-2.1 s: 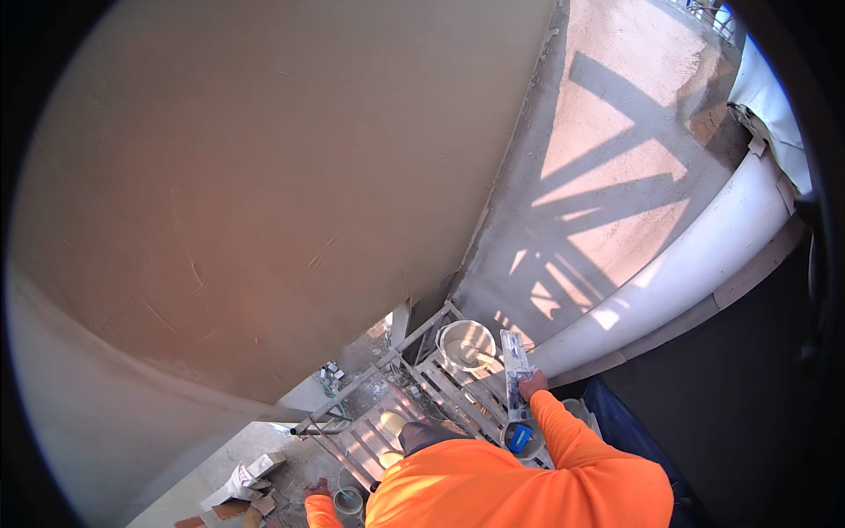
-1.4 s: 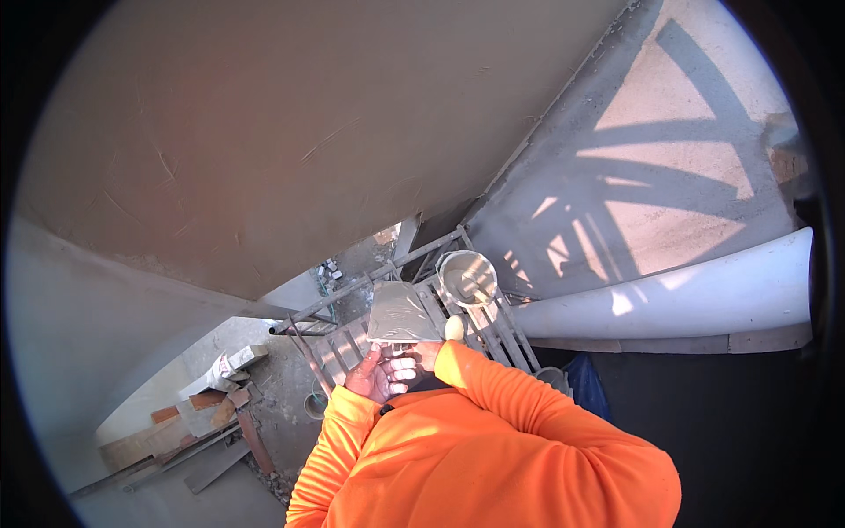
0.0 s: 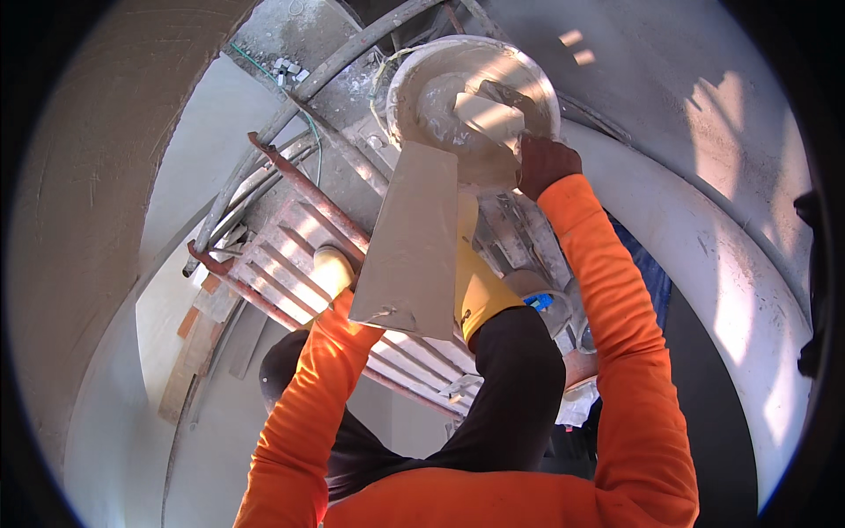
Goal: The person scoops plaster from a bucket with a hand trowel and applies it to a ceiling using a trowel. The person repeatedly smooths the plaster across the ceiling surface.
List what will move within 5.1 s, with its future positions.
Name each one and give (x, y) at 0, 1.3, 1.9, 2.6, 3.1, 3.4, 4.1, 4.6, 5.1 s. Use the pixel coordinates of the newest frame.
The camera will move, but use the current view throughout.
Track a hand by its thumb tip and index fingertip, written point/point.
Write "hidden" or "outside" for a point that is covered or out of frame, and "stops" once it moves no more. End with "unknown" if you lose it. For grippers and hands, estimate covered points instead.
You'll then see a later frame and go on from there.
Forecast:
large rectangular plastering trowel: (412, 244) (430, 194) (427, 219) hidden hidden hidden hidden hidden (436, 127)
small scooping hand trowel: (491, 119) (496, 135) (492, 130) (451, 112) (516, 135) (486, 147) (538, 123) (556, 157) (498, 165)
white plaster bucket: (473, 112) (473, 112) (473, 112) (473, 112) (473, 112) (498, 130) (513, 153) (514, 166) (517, 157)
left hand: (410, 246)/(429, 238) (433, 180)/(460, 178) (427, 250)/(451, 200) unknown
right hand: (524, 168)/(529, 145) (505, 204)/(514, 186) (507, 202)/(518, 181) (468, 146)/(471, 143) (476, 159)/(478, 133) (517, 178)/(526, 165) (544, 174)/(552, 155) (546, 186)/(559, 174) (497, 197)/(508, 190)

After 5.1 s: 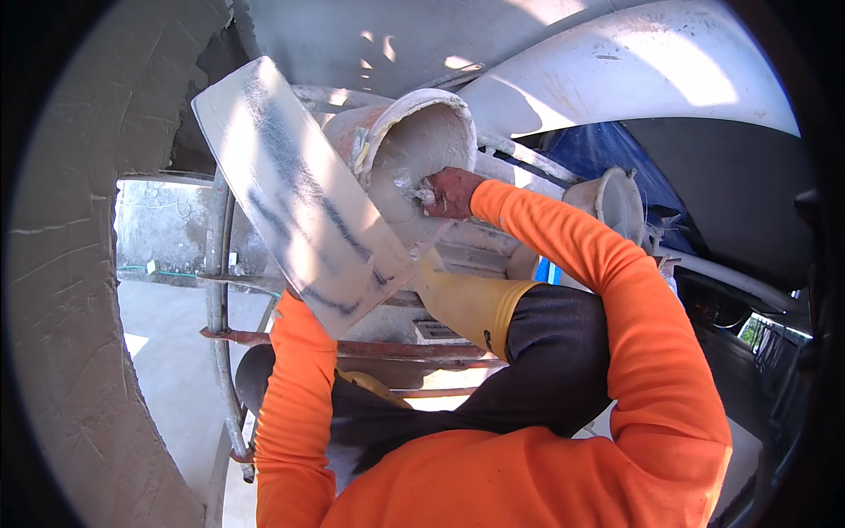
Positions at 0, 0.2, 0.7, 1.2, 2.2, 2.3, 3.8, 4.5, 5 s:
large rectangular plastering trowel: (297, 198) (247, 203) (216, 238) (278, 188) (195, 418) (197, 429) (189, 483) hidden (206, 500)
small scooping hand trowel: (404, 187) (357, 183) (332, 166) (319, 180) (227, 294) (213, 329) (315, 307) (315, 309) (321, 301)
white plaster bucket: (409, 165) (372, 157) (294, 145) stops
left hand: (362, 239)/(340, 189) (310, 237)/(296, 197) (238, 245)/(227, 224) (304, 203)/(330, 153) (237, 406)/(204, 379) (229, 417)/(199, 391) (197, 483)/(198, 469) unknown
right hand: (428, 212)/(433, 198) (415, 203)/(410, 192) (413, 190)/(413, 179) (416, 297)/(395, 243) (280, 307)/(247, 310) (270, 343)/(237, 350) (329, 317)/(316, 312) (326, 318)/(314, 304) (331, 315)/(315, 295)

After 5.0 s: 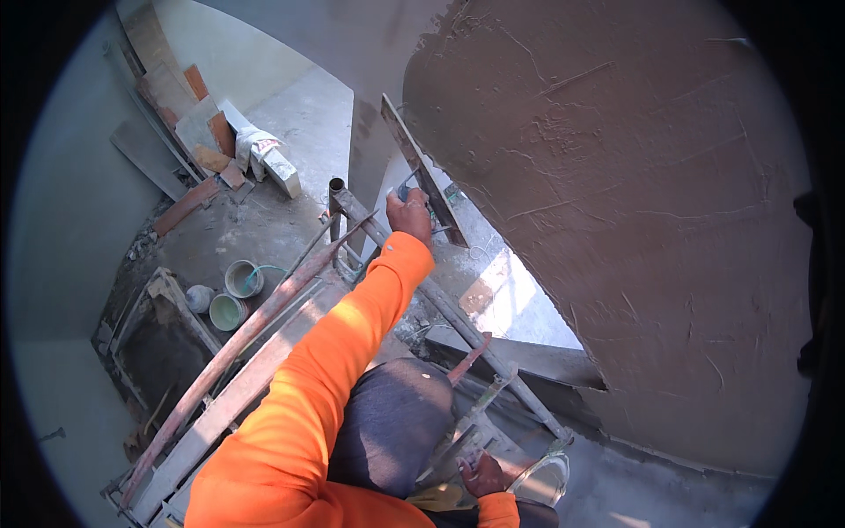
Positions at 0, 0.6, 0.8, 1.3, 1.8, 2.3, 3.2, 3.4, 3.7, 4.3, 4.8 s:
large rectangular plastering trowel: (422, 172) (440, 138) (447, 132) (507, 50) (738, 93) (554, 303) (579, 398) (573, 391) (567, 347) (449, 171) (472, 74)
small scooping hand trowel: (469, 459) (465, 462) (463, 457) (459, 452) (494, 445) (541, 412) (558, 450) (555, 439) (581, 450) (518, 335) (493, 304)
left hand: (421, 189)/(411, 186) (434, 154)/(418, 161) (441, 146)/(424, 153) (502, 64)/(479, 68) (725, 98)/(690, 74) (546, 340)/(521, 322) (552, 442)/(553, 420) (543, 443)/(540, 423) (583, 480)/(584, 460) (539, 365)/(535, 345) (519, 324)/(519, 304)
right hand: (459, 462)/(469, 453) (456, 465)/(470, 460) (454, 464)/(470, 456) (448, 458)/(463, 452) (486, 445)/(498, 434) (532, 396)/(554, 374) (545, 442)/(559, 427) (545, 438)/(553, 420) (528, 391)/(538, 376) (442, 210)/(447, 200) (443, 109)/(455, 98)

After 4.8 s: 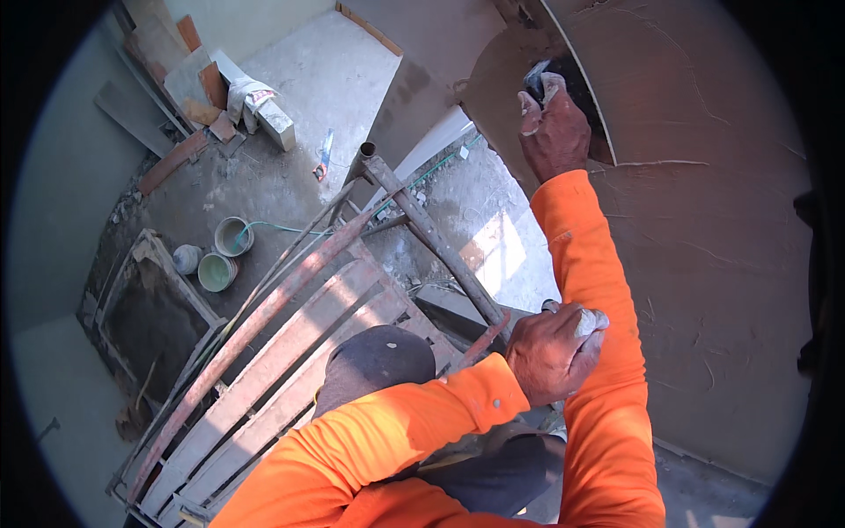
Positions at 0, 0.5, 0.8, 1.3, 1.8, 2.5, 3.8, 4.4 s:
large rectangular plastering trowel: (565, 73) (514, 193) (506, 153) (550, 106) (658, 62) hidden (535, 401) (580, 421)
small scooping hand trowel: (573, 315) (568, 315) (568, 313) (557, 301) (552, 295) (547, 292) (515, 458) (551, 450)
left hand: (594, 336)/(598, 320) (589, 334)/(595, 316) (591, 334)/(598, 313) (584, 322)/(589, 302) (577, 316)/(578, 297) (563, 312)/(560, 299) (539, 396)/(535, 408) (572, 425)/(567, 433)
right hand: (528, 100)/(539, 91) (498, 223)/(511, 222) (489, 184)/(501, 184) (527, 142)/(540, 146) (638, 95)/(643, 100) unknown

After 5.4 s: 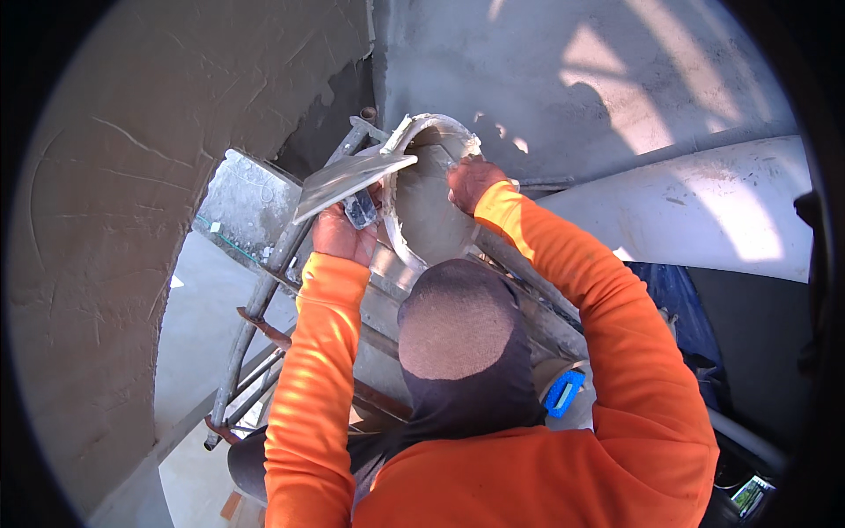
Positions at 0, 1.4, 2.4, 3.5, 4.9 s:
large rectangular plastering trowel: (350, 185) (280, 271) (230, 266) (126, 451) hidden
small scooping hand trowel: (446, 156) (331, 197) (416, 191) (294, 248) hidden
white plaster bucket: (432, 189) (351, 235) stops
left hand: (337, 181)/(355, 186) (293, 273)/(289, 258) (256, 266)/(244, 247) (125, 453)/(122, 445) unknown
right hand: (456, 193)/(461, 183) (420, 202)/(424, 186) (439, 186)/(436, 166) (299, 257)/(291, 242) unknown

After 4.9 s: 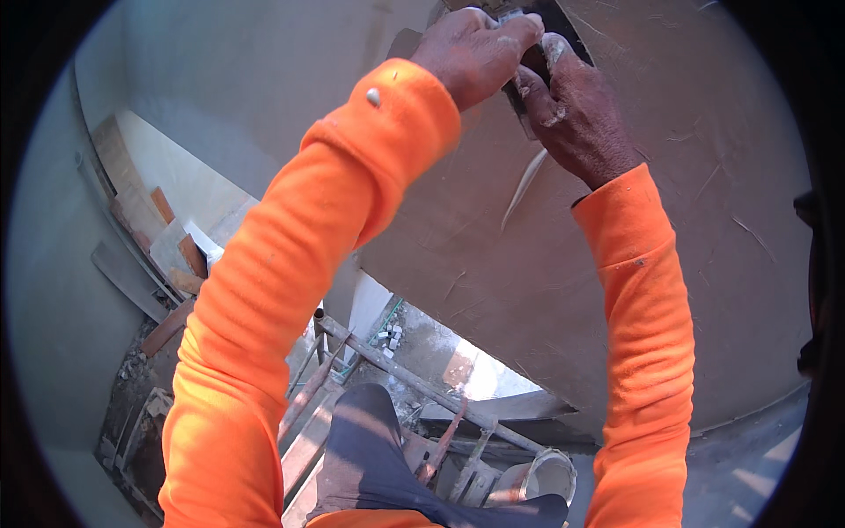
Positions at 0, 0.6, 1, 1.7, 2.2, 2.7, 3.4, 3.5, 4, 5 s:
large rectangular plastering trowel: (535, 33) (608, 36) (434, 264) (471, 133) outside outside (539, 123) (540, 50) hidden (466, 288)
left hand: (521, 37)/(505, 63) (299, 404)/(293, 404) (299, 451)/(292, 450) (298, 441)/(292, 441) (301, 449)/(295, 449) (289, 448)/(286, 448) (288, 436)/(283, 437) (294, 440)/(290, 441) (287, 447)/(284, 448) (289, 446)/(284, 447)
right hand: (516, 75)/(531, 65) (555, 36)/(569, 37) (429, 296)/(439, 286) (458, 177)/(477, 165) outside outside (536, 168)/(558, 163) (536, 89)/(562, 85) unknown

